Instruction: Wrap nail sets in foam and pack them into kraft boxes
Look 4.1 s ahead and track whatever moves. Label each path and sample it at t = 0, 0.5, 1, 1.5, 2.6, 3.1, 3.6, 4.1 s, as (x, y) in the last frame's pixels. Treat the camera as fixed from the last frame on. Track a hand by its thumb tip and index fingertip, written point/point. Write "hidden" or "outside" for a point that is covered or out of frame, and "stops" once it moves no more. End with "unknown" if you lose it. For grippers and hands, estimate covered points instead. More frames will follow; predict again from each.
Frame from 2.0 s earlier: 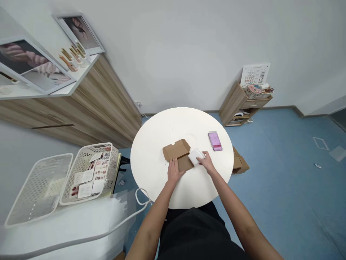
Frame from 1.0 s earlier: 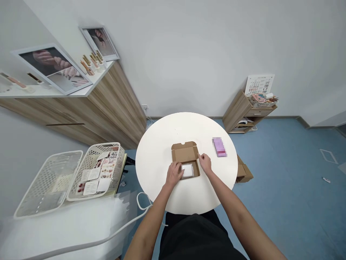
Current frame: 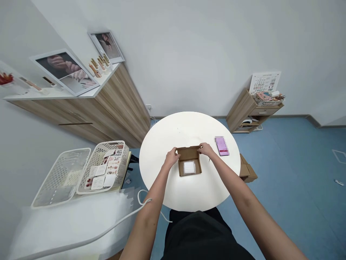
kraft mailer box: (189, 162) (190, 168) (190, 169) (190, 169) (189, 166) (188, 160) stops
left hand: (179, 155)/(179, 150) (179, 172)/(180, 165) (181, 183)/(182, 170) (183, 183)/(182, 170) (177, 170)/(178, 164) (176, 158)/(179, 161) stops
right hand: (198, 152)/(198, 150) (205, 169)/(200, 165) (205, 178)/(199, 169) (202, 180)/(200, 168) (203, 167)/(200, 161) (199, 153)/(198, 158) (198, 154)/(196, 154) (199, 155)/(195, 157)

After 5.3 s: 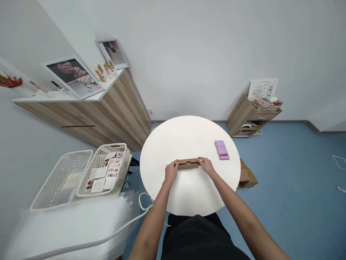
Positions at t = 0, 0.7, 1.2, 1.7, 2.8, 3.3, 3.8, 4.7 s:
kraft mailer box: (188, 164) (188, 163) (187, 163) (209, 169) (252, 160) (237, 158) (238, 160) (260, 179)
left hand: (178, 162)/(179, 160) (178, 164)/(178, 158) (185, 169)/(187, 159) (199, 171)/(204, 165) unknown
right hand: (197, 159)/(196, 158) (199, 161)/(198, 156) (191, 169)/(190, 157) (215, 167)/(214, 162) (260, 163)/(258, 158) (245, 161)/(242, 156) (247, 162)/(244, 160) (247, 166)/(243, 166)

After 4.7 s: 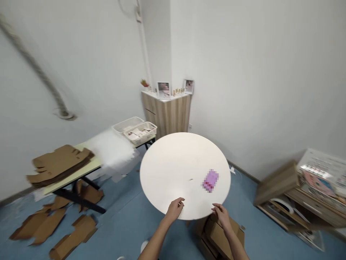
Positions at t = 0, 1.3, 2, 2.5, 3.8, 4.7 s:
clear plastic hinged case: hidden hidden hidden (118, 125) (162, 152) (155, 154)
left hand: (182, 205)/(185, 202) (86, 163)/(91, 164) (104, 143)/(108, 138) (110, 133)/(111, 131) (158, 148)/(162, 151) (152, 154)/(155, 153)
right hand: (214, 206)/(212, 206) (124, 135)/(124, 135) (118, 133)/(120, 130) (115, 126)/(117, 124) (163, 152)/(164, 153) (171, 165)/(174, 165)

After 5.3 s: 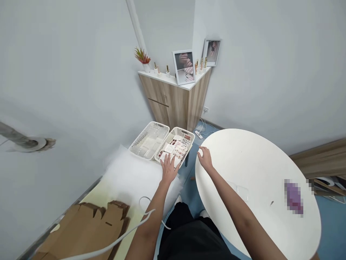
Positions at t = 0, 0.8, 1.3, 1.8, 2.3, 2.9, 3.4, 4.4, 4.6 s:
press-on nail set card: hidden (186, 138) (192, 150) (220, 179) (232, 186) (231, 184) (231, 186) (237, 189) (236, 189)
left hand: (178, 164)/(176, 157) (177, 165)/(177, 159) (187, 161)/(183, 151) (224, 185)/(218, 178) (235, 192)/(227, 181) (234, 188)/(226, 175) (230, 188)/(225, 181) (231, 195)/(236, 188) (230, 199)/(236, 192)
right hand: (199, 152)/(197, 147) (182, 144)/(184, 142) (198, 150)/(192, 148) (233, 183)/(228, 174) (248, 199)/(247, 193) (249, 202)/(245, 193) (247, 194)/(246, 190) (242, 196)/(237, 188) (241, 200)/(236, 190)

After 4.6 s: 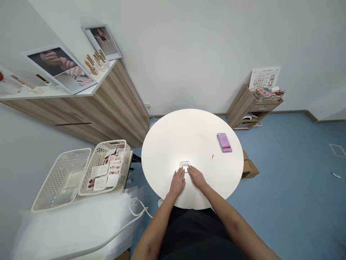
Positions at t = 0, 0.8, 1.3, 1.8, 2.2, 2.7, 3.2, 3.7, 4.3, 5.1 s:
clear plastic hinged case: (185, 166) (185, 164) (187, 148) stops
press-on nail set card: (185, 167) (185, 164) (187, 148) stops
white foam sheet: hidden hidden hidden (89, 225) (89, 225) (83, 228) (83, 230) (81, 232) (82, 230) (112, 207)
left hand: (183, 179)/(186, 169) (185, 176)/(186, 166) (177, 174)/(177, 167) (140, 203)/(139, 196) (117, 237)/(109, 228) (104, 240)/(108, 231) (97, 250)/(101, 240) (94, 247)/(102, 240) (96, 247)/(102, 237) (136, 206)/(141, 194)
right hand: (191, 173)/(185, 168) (190, 174)/(185, 166) (191, 157)/(189, 150) (169, 167)/(167, 160) (137, 201)/(128, 196) (116, 224)/(110, 223) (121, 219)/(120, 223) (121, 221)/(117, 224) (110, 226)/(110, 227) (159, 182)/(150, 181)

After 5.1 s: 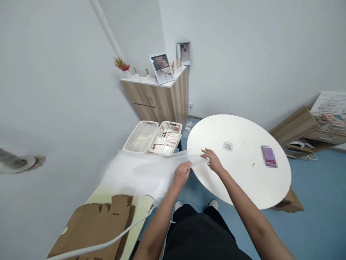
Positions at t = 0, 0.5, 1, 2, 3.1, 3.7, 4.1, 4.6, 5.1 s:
clear plastic hinged case: (228, 146) (228, 146) (228, 146) (228, 146) (239, 145) (230, 164) (227, 169) stops
press-on nail set card: (228, 146) (228, 146) (228, 146) (228, 146) (239, 146) hidden hidden hidden hidden
white foam sheet: (170, 163) (218, 161) (221, 163) (216, 149) (221, 151) (228, 156) (228, 156) (229, 158) (227, 153)
left hand: (188, 169)/(193, 163) (222, 172)/(226, 166) (223, 174)/(222, 165) (217, 163)/(216, 155) (229, 176)/(222, 160) (226, 180)/(226, 171) (220, 185)/(224, 180) (223, 176)/(223, 178) (221, 164)/(221, 166)
right hand: (207, 160)/(200, 157) (254, 170)/(249, 170) (256, 183)/(247, 173) (223, 171)/(221, 167) (238, 150)/(242, 142) (231, 170)/(230, 159) (228, 174)/(227, 163) (234, 188)/(233, 178) (236, 167)/(237, 169)

